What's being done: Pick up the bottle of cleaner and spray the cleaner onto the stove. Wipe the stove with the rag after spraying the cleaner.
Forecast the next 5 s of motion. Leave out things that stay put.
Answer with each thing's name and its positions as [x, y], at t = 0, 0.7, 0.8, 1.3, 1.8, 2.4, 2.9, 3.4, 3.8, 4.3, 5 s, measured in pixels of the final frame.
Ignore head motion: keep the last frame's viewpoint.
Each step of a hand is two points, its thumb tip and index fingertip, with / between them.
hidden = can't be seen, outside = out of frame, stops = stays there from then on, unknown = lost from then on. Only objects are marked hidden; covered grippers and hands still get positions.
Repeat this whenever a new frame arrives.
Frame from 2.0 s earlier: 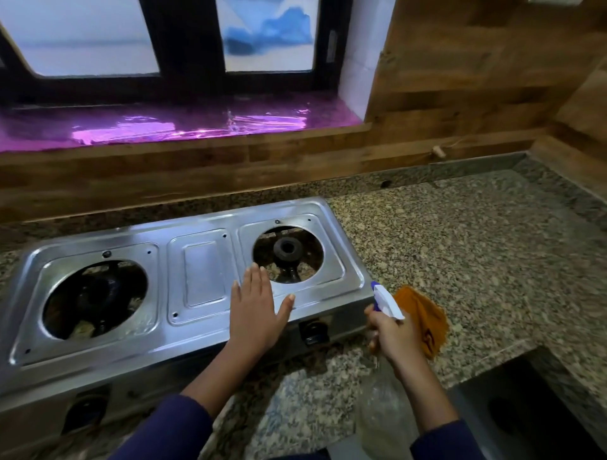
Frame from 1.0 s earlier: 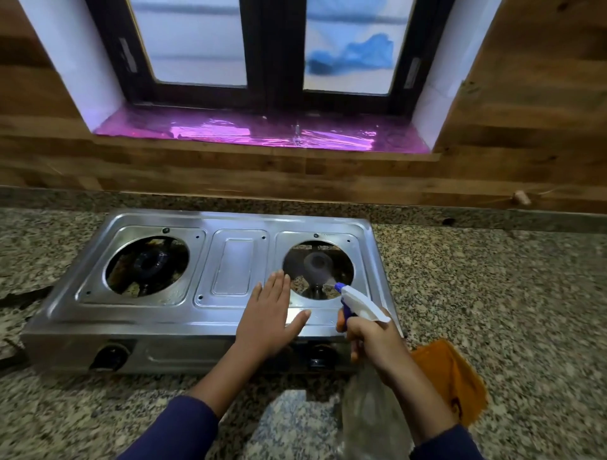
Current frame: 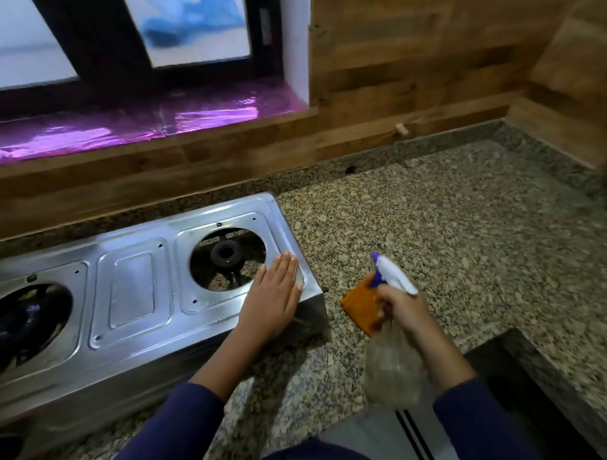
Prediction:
clear spray bottle with white and blue nozzle: [393, 341] [339, 234] stops
orange rag: [363, 305] [363, 305] [363, 305] [380, 297] [290, 253] [238, 288] [148, 322] [220, 296] [161, 315] [264, 256] [213, 208]
left hand: [300, 284]/[294, 256] [299, 283]/[294, 255] [299, 283]/[294, 255] [299, 284]/[294, 256] [250, 300]/[239, 266] [158, 315]/[157, 285] [95, 309]/[127, 281] [82, 311]/[126, 281] [111, 300]/[135, 282] [159, 297]/[142, 278] [159, 296]/[142, 276]
right hand: [374, 295]/[368, 281] [323, 216]/[348, 188] [335, 234]/[367, 202] [365, 302]/[364, 301] [288, 262]/[297, 237] [224, 296]/[238, 266] [147, 330]/[159, 291] [230, 292]/[254, 261] [168, 330]/[171, 291] [269, 251]/[281, 225] [204, 207]/[218, 190]

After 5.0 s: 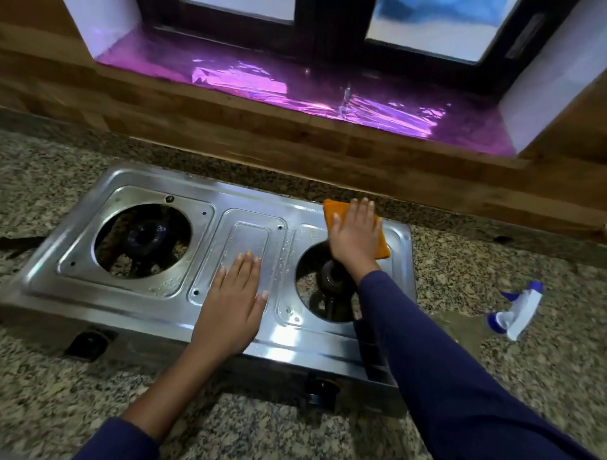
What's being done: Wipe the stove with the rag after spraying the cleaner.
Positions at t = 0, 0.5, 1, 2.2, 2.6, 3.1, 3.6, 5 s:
orange rag: [356, 230] [280, 241] [267, 300] [165, 310] [138, 302] [213, 257] [191, 188] [108, 300]
left hand: [263, 291]/[255, 256] [249, 282]/[242, 255] [208, 288]/[211, 260] [96, 312]/[117, 282] [58, 289]/[73, 260] [45, 276]/[58, 237] [45, 275]/[48, 231] [17, 303]/[55, 258]
right hand: [339, 213]/[359, 200] [257, 236]/[275, 209] [237, 299]/[256, 264] [142, 313]/[159, 275] [107, 302]/[138, 267] [190, 238]/[226, 222] [164, 172]/[191, 162] [77, 310]/[103, 274]

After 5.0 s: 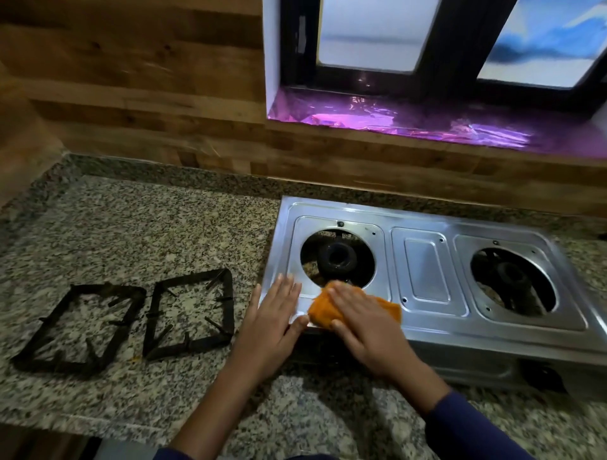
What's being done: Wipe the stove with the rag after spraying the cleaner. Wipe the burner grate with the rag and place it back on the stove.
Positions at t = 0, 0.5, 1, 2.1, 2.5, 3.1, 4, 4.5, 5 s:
orange rag: [351, 310] [286, 292] [287, 282] [296, 294] [285, 303] [285, 276] [407, 311] [263, 311] [188, 330]
left hand: [306, 315]/[299, 278] [249, 298]/[247, 270] [298, 286]/[285, 255] [310, 305]/[307, 272] [293, 307]/[279, 278] [237, 325]/[236, 300] [252, 330]/[254, 311] [202, 328]/[220, 320] [153, 312]/[152, 310]
right hand: [334, 320]/[330, 290] [251, 298]/[266, 264] [369, 284]/[370, 263] [365, 281]/[369, 261] [330, 294]/[321, 275] [244, 288]/[258, 251] [391, 318]/[391, 293] [248, 334]/[235, 313] [195, 336]/[192, 319]

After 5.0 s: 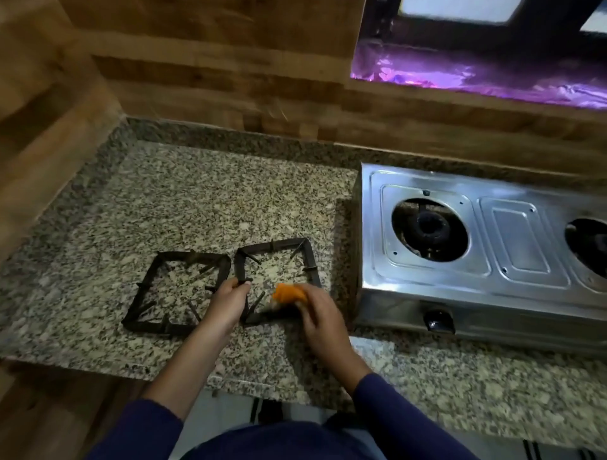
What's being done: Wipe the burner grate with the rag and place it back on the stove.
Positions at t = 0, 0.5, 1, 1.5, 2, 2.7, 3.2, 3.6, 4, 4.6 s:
orange rag: [291, 296] [308, 286] [283, 289] [298, 220] [310, 196] [308, 193] [283, 202] [242, 124] [341, 180] [341, 84]
black square burner grate: [277, 280] [279, 284] [278, 265] [247, 217] [257, 214] [264, 213] [270, 209] [278, 203] [255, 176] [238, 142]
left hand: [248, 279]/[241, 276] [250, 262]/[247, 279] [233, 245]/[253, 263] [174, 205]/[207, 225] [171, 198]/[207, 223] [191, 189]/[226, 222] [204, 177]/[238, 216] [214, 154]/[240, 203] [172, 149]/[218, 186] [133, 178]/[198, 160]
right hand: [299, 302]/[294, 286] [308, 289]/[319, 269] [278, 310]/[283, 278] [305, 249]/[280, 221] [334, 209]/[307, 195] [303, 162]/[296, 169] [286, 162]/[277, 151] [259, 146]/[241, 121] [348, 163]/[332, 165] [319, 87]/[311, 83]

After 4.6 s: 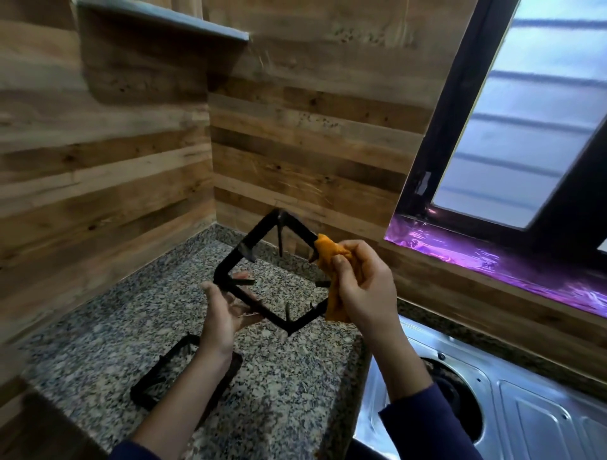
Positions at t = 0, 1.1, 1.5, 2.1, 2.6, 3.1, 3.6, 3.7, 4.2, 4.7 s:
orange rag: [334, 270] [316, 340] [351, 351] outside outside outside stops
black square burner grate: [280, 271] [280, 283] [323, 314] [503, 451] outside outside outside outside outside outside
left hand: [206, 279]/[250, 276] [232, 281]/[249, 300] [277, 288]/[289, 317] [442, 386]/[455, 435] outside outside outside outside outside outside
right hand: [336, 257]/[333, 253] [323, 359]/[325, 333] [363, 371]/[358, 352] outside outside outside outside outside outside outside

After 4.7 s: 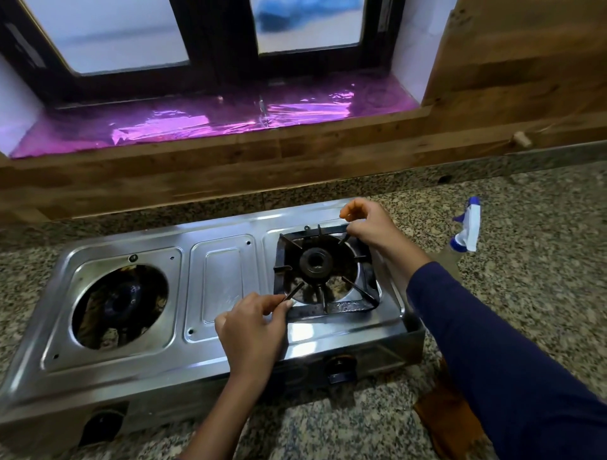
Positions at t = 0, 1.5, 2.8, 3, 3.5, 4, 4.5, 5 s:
orange rag: [448, 417] [448, 417] [342, 374] [139, 414] outside outside outside outside
black square burner grate: [323, 271] [317, 266] [325, 249] stops
left hand: [288, 298]/[286, 300] [293, 296]/[288, 297] [264, 369]/[267, 317] [86, 413]/[100, 351] outside outside outside outside
right hand: [353, 231]/[343, 219] [354, 244]/[346, 226] [371, 367]/[357, 364] [186, 378]/[143, 418] outside outside outside outside

